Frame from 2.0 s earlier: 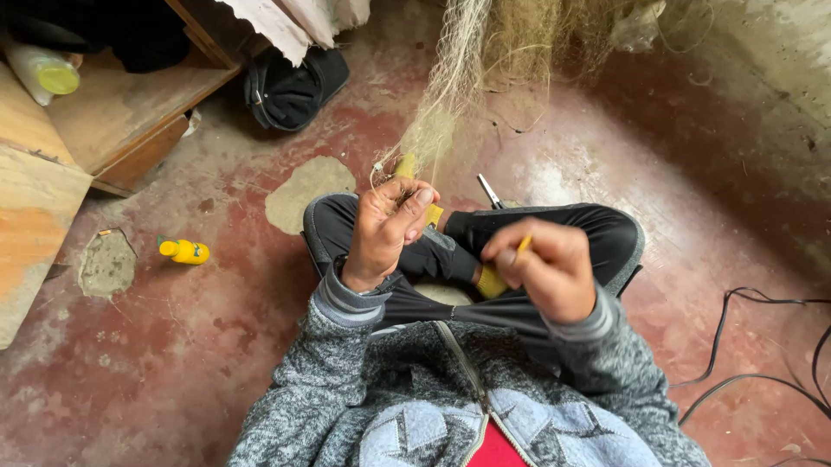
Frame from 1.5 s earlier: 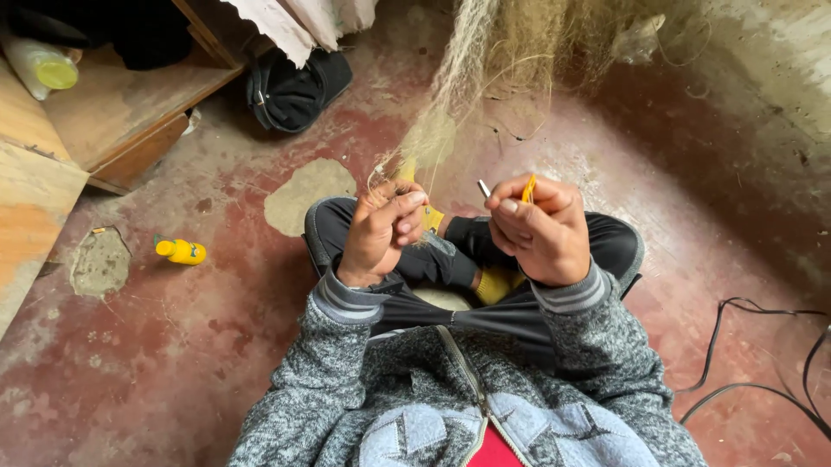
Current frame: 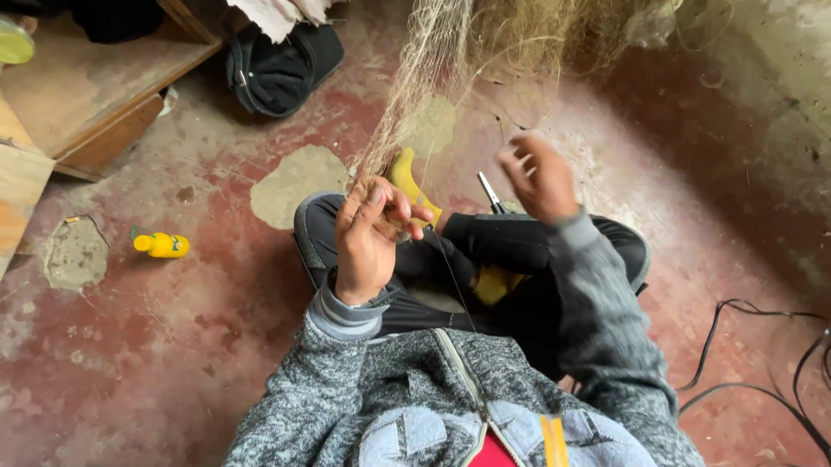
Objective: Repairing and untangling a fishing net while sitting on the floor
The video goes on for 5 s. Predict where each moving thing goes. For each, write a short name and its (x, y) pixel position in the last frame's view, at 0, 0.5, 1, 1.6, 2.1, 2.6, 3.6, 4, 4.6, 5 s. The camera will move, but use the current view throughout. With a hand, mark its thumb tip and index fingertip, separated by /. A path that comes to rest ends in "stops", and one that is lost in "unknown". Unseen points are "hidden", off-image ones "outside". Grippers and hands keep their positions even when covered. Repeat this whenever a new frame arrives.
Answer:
pale fishing net: (418, 78) (392, 49) (392, 55) (398, 52) (399, 59) (407, 70) (425, 78) (427, 66) (433, 75) (427, 90)
black-handled scissors: (493, 198) (484, 182) (525, 172) (526, 225) (509, 225) (465, 204) (468, 215) (470, 221) (477, 220) (480, 242)
left hand: (379, 188)/(391, 200) (326, 192)/(364, 195) (348, 207)/(363, 213) (329, 232)/(372, 229) (320, 265)/(371, 240) (313, 267)/(374, 233) (333, 270)/(380, 241) (335, 279)/(385, 248) (339, 281)/(389, 249) (342, 279)/(389, 245)
right hand: (499, 158)/(514, 144) (486, 190)/(494, 186) (521, 175)/(512, 168) (538, 272)/(526, 202) (509, 229)/(503, 187) (493, 209)/(476, 182) (494, 227)/(476, 195) (502, 230)/(485, 201) (508, 227)/(491, 205) (500, 263)/(493, 227)

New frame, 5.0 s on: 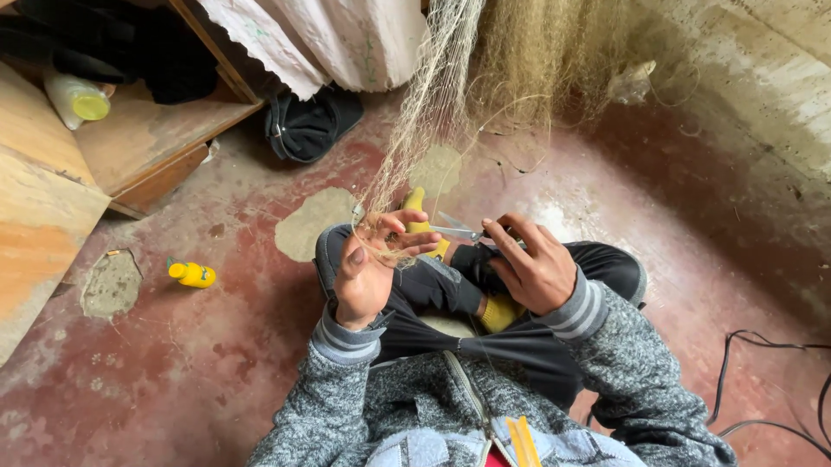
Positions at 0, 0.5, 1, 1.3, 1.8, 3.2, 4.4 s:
pale fishing net: (428, 104) (438, 95) (444, 93) (451, 88) (483, 59) (507, 69) (518, 63)
left hand: (359, 253)/(398, 231) (364, 250)/(403, 230) (369, 252)/(404, 231) (379, 233)/(414, 220) (384, 186)/(426, 164) (445, 177)/(457, 184) (453, 166)/(454, 170)
right hand: (494, 255)/(486, 220) (487, 254)/(479, 221) (484, 263)/(472, 231) (500, 261)/(496, 230) (632, 267)/(638, 248) (602, 224)/(578, 197) (551, 182)/(547, 179)

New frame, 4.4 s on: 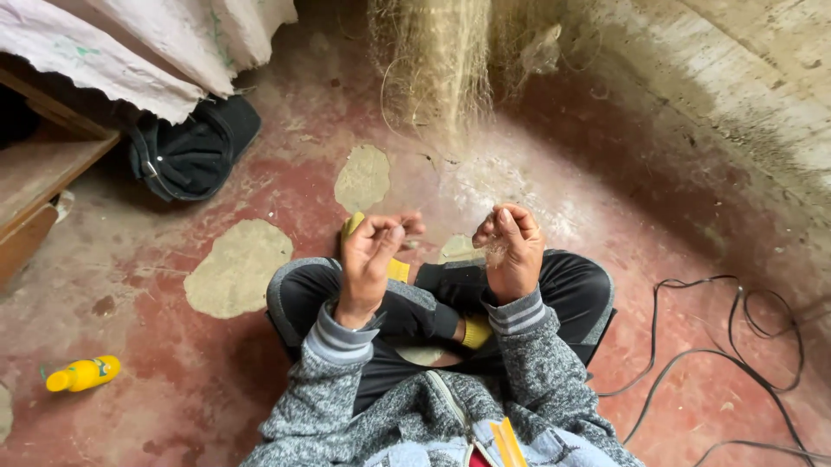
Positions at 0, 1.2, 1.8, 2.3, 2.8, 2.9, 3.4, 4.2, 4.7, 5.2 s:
pale fishing net: (448, 84) (466, 97) (383, 106) (394, 103) (439, 95) (444, 97) (474, 82) (468, 99) (463, 98) (457, 104)
left hand: (398, 226)/(400, 228) (408, 243)/(414, 226) (348, 259)/(363, 262) (235, 257)/(244, 235) (246, 189)/(285, 181) (240, 178)/(285, 175) (285, 174)/(289, 178) (408, 193)/(431, 200) (357, 210)/(375, 223) (345, 215)/(362, 227)
right hand: (506, 212)/(500, 208) (477, 221)/(475, 215) (464, 216)/(423, 216) (542, 157)/(532, 122) (587, 186)/(575, 167) (585, 184)/(573, 167) (557, 185)/(542, 172) (538, 195)/(533, 181) (560, 188)/(549, 178) (560, 187)/(548, 180)

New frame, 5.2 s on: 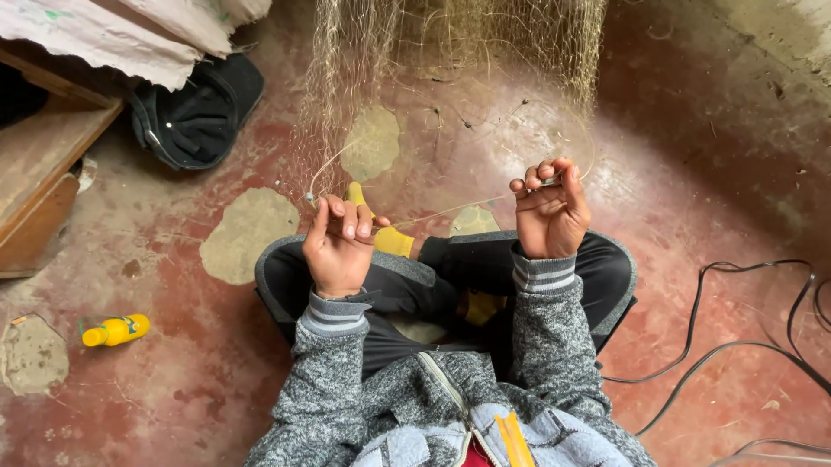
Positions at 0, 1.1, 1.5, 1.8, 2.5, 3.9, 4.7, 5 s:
pale fishing net: (448, 71) (458, 67) (474, 76) (455, 76) (450, 74) (439, 55) (459, 69) (449, 76)
left hand: (320, 202)/(338, 216) (322, 222)/(373, 175) (402, 208)/(423, 210) (354, 224)/(371, 240) (309, 247)/(330, 264) (245, 180)/(262, 166) (403, 167)/(430, 173) (345, 182)/(368, 180)
right hand: (574, 172)/(559, 163) (524, 190)/(502, 180) (483, 204)/(474, 182) (540, 181)/(539, 167) (569, 138)/(594, 82) (537, 182)/(518, 155) (530, 186)/(499, 168) (532, 182)/(524, 178)

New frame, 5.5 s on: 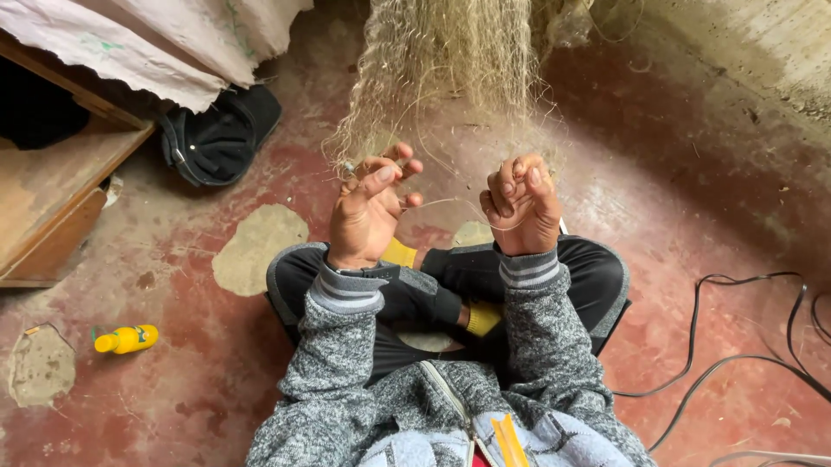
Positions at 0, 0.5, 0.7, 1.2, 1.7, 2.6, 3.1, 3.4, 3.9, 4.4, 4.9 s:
pale fishing net: (448, 78) (448, 76) (452, 77) (443, 74) (435, 72) (431, 71) (429, 70) (440, 65) (481, 84) (460, 77) (431, 72)
left hand: (390, 169)/(399, 174) (365, 176)/(385, 166) (374, 192)/(401, 147) (302, 215)/(339, 195) (256, 207)/(285, 190) (256, 210)/(271, 200) (242, 210)/(261, 197) (214, 181)/(233, 161) (391, 198)/(433, 195) (311, 238)/(336, 240) (296, 242)/(313, 233)
right hand: (534, 174)/(522, 172) (527, 174)/(489, 172) (472, 189)/(434, 169) (577, 169)/(549, 167) (581, 179)/(557, 184) (589, 182)/(567, 186) (596, 183)/(572, 181) (580, 183)/(547, 185) (474, 211)/(445, 190) (565, 172)/(546, 157) (546, 208)/(552, 200)

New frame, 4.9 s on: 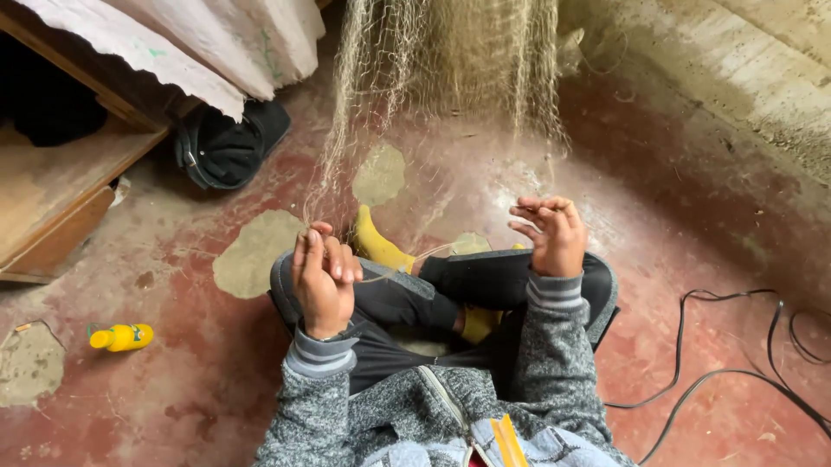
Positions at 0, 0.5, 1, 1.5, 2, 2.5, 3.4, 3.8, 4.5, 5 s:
pale fishing net: (441, 84) (392, 97) (378, 92) (420, 92) (452, 98) (458, 96) (446, 100) (438, 103) (406, 110) (387, 120)
yellow netting needle: (508, 442) (540, 402) (404, 206) (504, 223) (558, 260) (555, 245) (560, 249) (556, 248) (546, 240) (405, 199)
left hand: (311, 234)/(327, 226) (301, 249)/(315, 249) (275, 278)/(288, 264) (284, 254)/(300, 261) (327, 271)/(329, 281) (363, 248)/(376, 251) (376, 215)/(385, 209) (359, 226)/(368, 226) (338, 229)/(346, 229) (316, 258)/(321, 250)
right hand: (543, 213)/(548, 206) (539, 440)/(486, 409) (453, 194)/(369, 178) (475, 211)/(472, 209) (544, 242)/(542, 240) (536, 230)/(536, 230) (540, 233)/(538, 238) (532, 234)/(534, 238) (524, 220)/(525, 215) (419, 168)/(376, 165)

